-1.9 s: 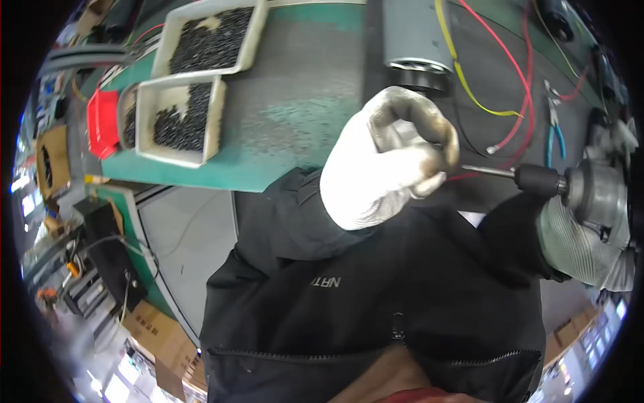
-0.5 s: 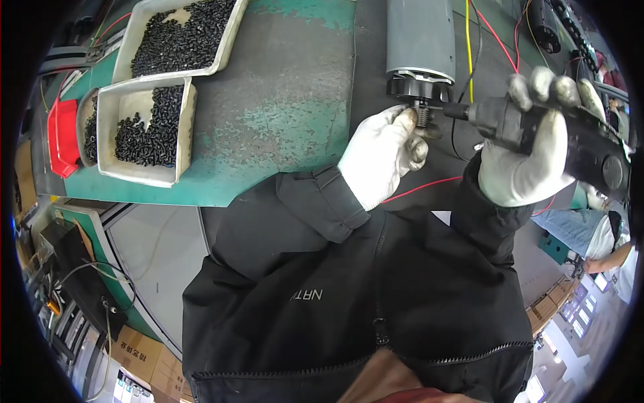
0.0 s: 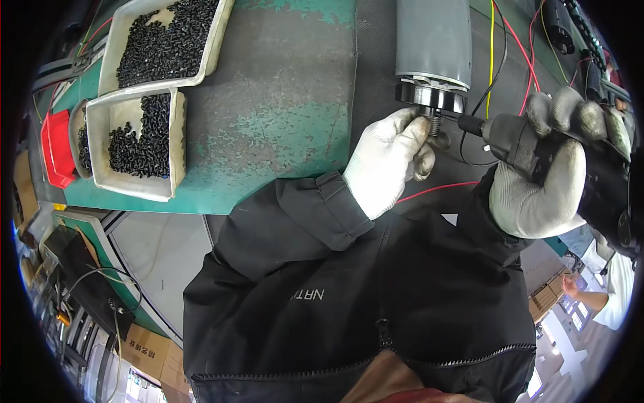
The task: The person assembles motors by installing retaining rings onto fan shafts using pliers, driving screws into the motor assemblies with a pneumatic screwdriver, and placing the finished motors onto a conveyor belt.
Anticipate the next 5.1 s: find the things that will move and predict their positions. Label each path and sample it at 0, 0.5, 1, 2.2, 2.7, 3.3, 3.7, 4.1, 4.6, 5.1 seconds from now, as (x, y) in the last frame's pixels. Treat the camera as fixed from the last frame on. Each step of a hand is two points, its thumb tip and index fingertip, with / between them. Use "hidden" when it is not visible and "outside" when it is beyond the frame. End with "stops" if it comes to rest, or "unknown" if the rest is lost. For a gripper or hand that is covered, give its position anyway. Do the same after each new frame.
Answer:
grey cylindrical motor with black fan: (433, 50) (434, 53) (435, 38) (428, 26) (428, 26) (428, 26) (428, 26) (428, 26) (429, 21) (458, 59)
black pneumatic screwdriver: (558, 161) (553, 151) (611, 189) (591, 145) (593, 141) (631, 188) stops
blue-handled pliers: (557, 147) (557, 147) (557, 147) hidden hidden (562, 128) (588, 177) (582, 161) (595, 63) (621, 130)
small black retaining ring: hidden hidden hidden hidden hidden hidden (565, 150) (556, 128) hidden hidden
left hand: (424, 117)/(439, 126) (428, 118)/(442, 130) (447, 139)/(428, 122) (81, 131)/(74, 127) (66, 135)/(64, 135) (128, 85)/(157, 54) (594, 169)/(589, 135) (579, 153)/(573, 109) unknown
right hand: (572, 145)/(589, 108) (559, 144)/(577, 101) (623, 181)/(630, 180) (537, 132)/(542, 112) (576, 134)/(571, 123) (561, 151)/(580, 91) (594, 196)/(622, 152) (586, 180)/(619, 135) (573, 76)/(580, 41) (602, 156)/(597, 105)

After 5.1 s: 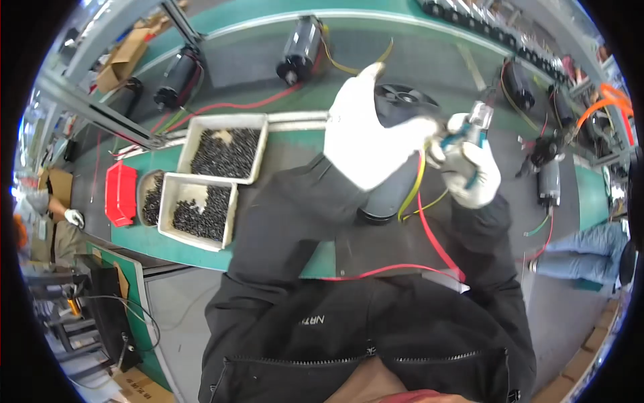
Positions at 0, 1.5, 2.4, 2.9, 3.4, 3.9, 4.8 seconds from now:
grey cylindrical motor with black fan: (399, 156) (411, 236) (404, 226) (414, 221) (417, 219) (416, 216) (406, 251)
blue-handled pliers: (477, 123) hidden (469, 215) (473, 211) (472, 210) (470, 211) (491, 188)
small black retaining ring: hidden hidden (418, 223) (418, 212) (419, 214) (419, 211) (408, 238)
left hand: (425, 127)/(375, 67) (422, 283)/(421, 207) (418, 276)/(422, 198) (418, 275)/(423, 202) (422, 271)/(425, 193) (422, 272)/(427, 187) (401, 293)/(429, 190)
right hand: (471, 153)/(456, 127) (481, 178)/(482, 143) (484, 225)/(470, 178) (491, 219)/(472, 171) (492, 218)/(473, 167) (494, 216)/(474, 171) (493, 200)/(502, 182)

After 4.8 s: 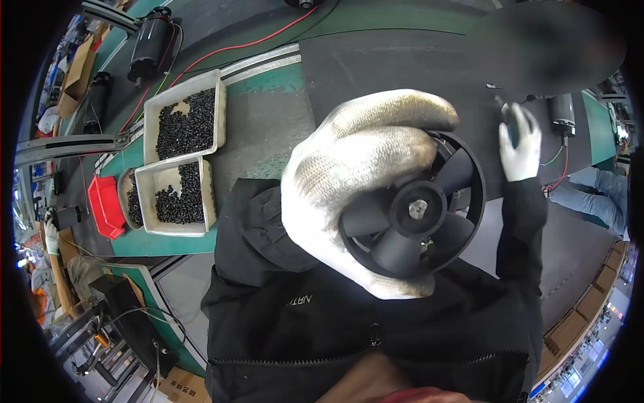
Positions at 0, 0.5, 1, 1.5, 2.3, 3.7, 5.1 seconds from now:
grey cylindrical motor with black fan: (415, 206) (443, 57) (478, 11) outside outside outside hidden
grey cylindrical motor with black fan: outside outside outside outside (260, 49) (368, 84) (367, 90)
black pneumatic screwdriver: (564, 66) (564, 66) (564, 66) (564, 66) (564, 66) (591, 144) (498, 128)
left hand: (414, 276)/(452, 131) (417, 128)/(387, 76) (299, 207)/(306, 179) (301, 40)/(274, 29) (328, 249)/(327, 228) (321, 155)/(359, 116) (360, 142)/(391, 146)
right hand: (509, 127)/(517, 106) (451, 63)/(437, 46) outside (267, 0)/outside (360, 112)/(379, 114) unknown

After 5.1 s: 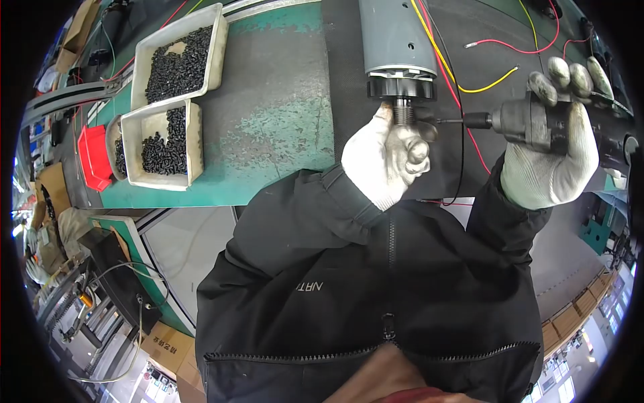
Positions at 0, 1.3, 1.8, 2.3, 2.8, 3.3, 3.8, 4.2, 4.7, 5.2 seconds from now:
black pneumatic screwdriver: (562, 128) (582, 160) (568, 140) (573, 153) (582, 213) (544, 167) (518, 119) (505, 112) (590, 127) (569, 139)
left hand: (383, 98)/(418, 111) (421, 128)/(400, 123) (156, 130)/(150, 130) (152, 130)/(146, 127) (406, 158)/(430, 142) (402, 139)/(430, 159) (399, 106)/(414, 113) (400, 105)/(414, 115) (389, 100)/(419, 111) (404, 100)/(403, 126)

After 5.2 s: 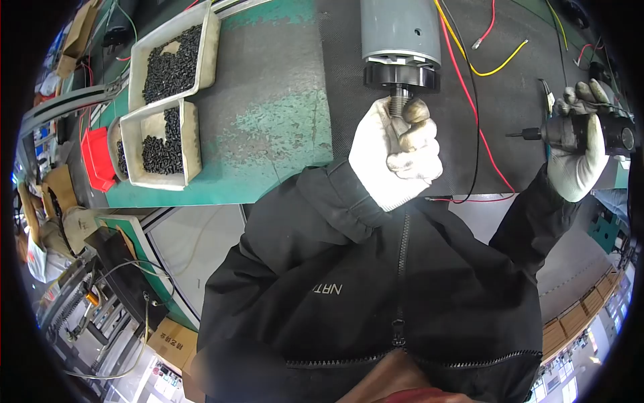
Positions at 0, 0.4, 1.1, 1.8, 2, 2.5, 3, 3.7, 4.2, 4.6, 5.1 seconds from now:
grey cylindrical motor with black fan: (401, 32) (404, 34) (405, 31) (398, 16) (398, 16) (398, 16) (398, 16) (406, 32) (407, 32) (408, 36) (408, 39)
black pneumatic screwdriver: (584, 134) (576, 130) (567, 125) (591, 116) (606, 175) (617, 166) hidden (541, 102) (546, 95) (588, 119) (563, 123)
left hand: (405, 90)/(404, 118) (399, 89)/(410, 119) (397, 102)/(410, 107) (432, 139)/(428, 122) (561, 272)/(568, 250) (617, 271)/(614, 211) (438, 232)/(400, 262) (401, 97)/(422, 104) (403, 100)/(424, 107) (390, 94)/(422, 107) (390, 100)/(410, 112)
right hand: (592, 117)/(589, 84) (590, 118)/(582, 74) unknown

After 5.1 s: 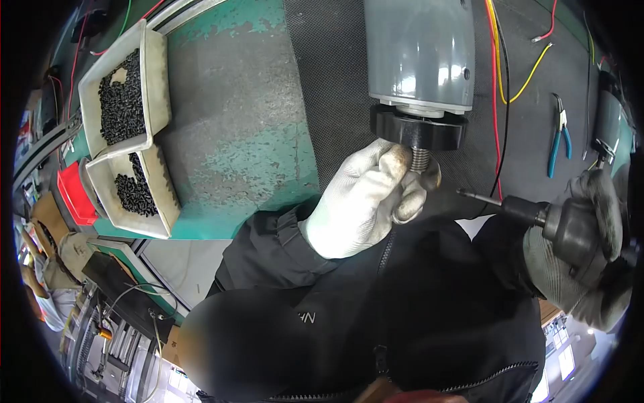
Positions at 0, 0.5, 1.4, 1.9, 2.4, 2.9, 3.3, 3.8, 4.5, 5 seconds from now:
grey cylindrical motor with black fan: (420, 62) (417, 14) stops
grey cylindrical motor with black fan: hidden hidden hidden hidden hidden hidden hidden outside (276, 62) (295, 48)
black pneumatic screwdriver: (584, 237) (583, 293) (586, 341) hidden hidden hidden hidden hidden (414, 332) (328, 353)
left hand: (392, 161)/(414, 164) (423, 272)/(424, 258) (416, 313)/(424, 295) (571, 296)/(597, 282) unknown

